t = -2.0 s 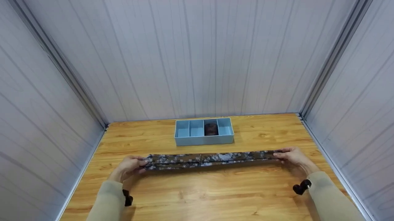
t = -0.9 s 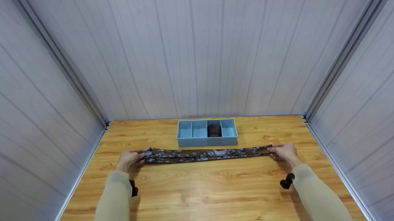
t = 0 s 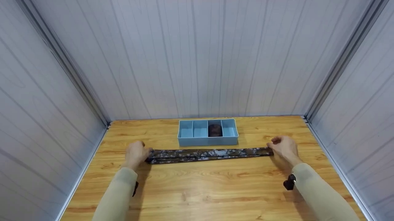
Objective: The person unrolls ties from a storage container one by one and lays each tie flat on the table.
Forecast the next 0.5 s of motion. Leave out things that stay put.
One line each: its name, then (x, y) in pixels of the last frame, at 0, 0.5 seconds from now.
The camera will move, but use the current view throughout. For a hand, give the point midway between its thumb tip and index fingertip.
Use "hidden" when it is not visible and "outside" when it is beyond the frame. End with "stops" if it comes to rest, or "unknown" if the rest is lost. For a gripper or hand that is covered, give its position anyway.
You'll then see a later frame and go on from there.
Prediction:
left hand: (146, 145) (167, 130)
right hand: (267, 141) (245, 134)

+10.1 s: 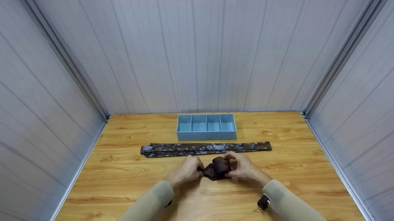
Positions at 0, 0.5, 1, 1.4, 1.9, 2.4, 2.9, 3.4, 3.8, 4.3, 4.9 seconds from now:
right hand: (222, 166) (217, 166) (223, 166) (229, 167) (222, 159) (222, 161) (232, 161) (239, 165) (232, 164) (240, 164) (245, 165)

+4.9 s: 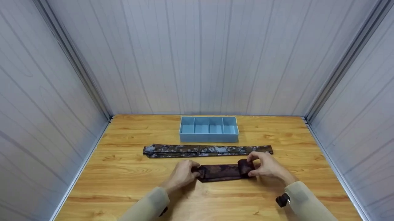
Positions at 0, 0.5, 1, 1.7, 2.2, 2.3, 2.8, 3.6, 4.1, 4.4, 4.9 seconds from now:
dark maroon patterned tie: (226, 171) (226, 172) (225, 172) (224, 172) (224, 172) (224, 172) (221, 173) (220, 174) stops
left hand: (198, 168) (194, 170) (191, 168) (187, 168) (184, 167) (184, 167) (178, 168) (174, 168) (170, 167) stops
right hand: (246, 168) (242, 163) (246, 165) (243, 165) (251, 168) (252, 167) (253, 168) (255, 169) (258, 170) (252, 166) (254, 166)

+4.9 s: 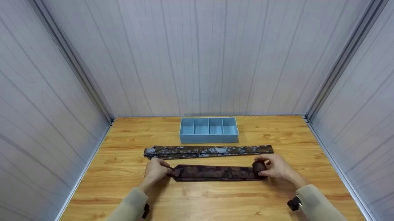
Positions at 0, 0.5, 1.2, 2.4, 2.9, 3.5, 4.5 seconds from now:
left hand: (169, 168) (164, 167) (161, 168) (156, 168) (158, 170) (151, 169) (143, 169)
right hand: (254, 165) (260, 167) (254, 167) (261, 170) (263, 171) (268, 168) (279, 168)

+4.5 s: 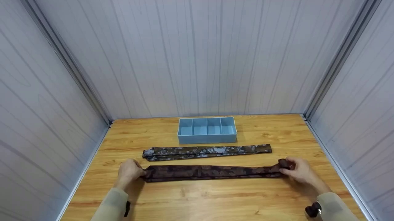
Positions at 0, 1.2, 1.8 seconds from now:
right hand: (278, 167) (286, 167) (294, 171)

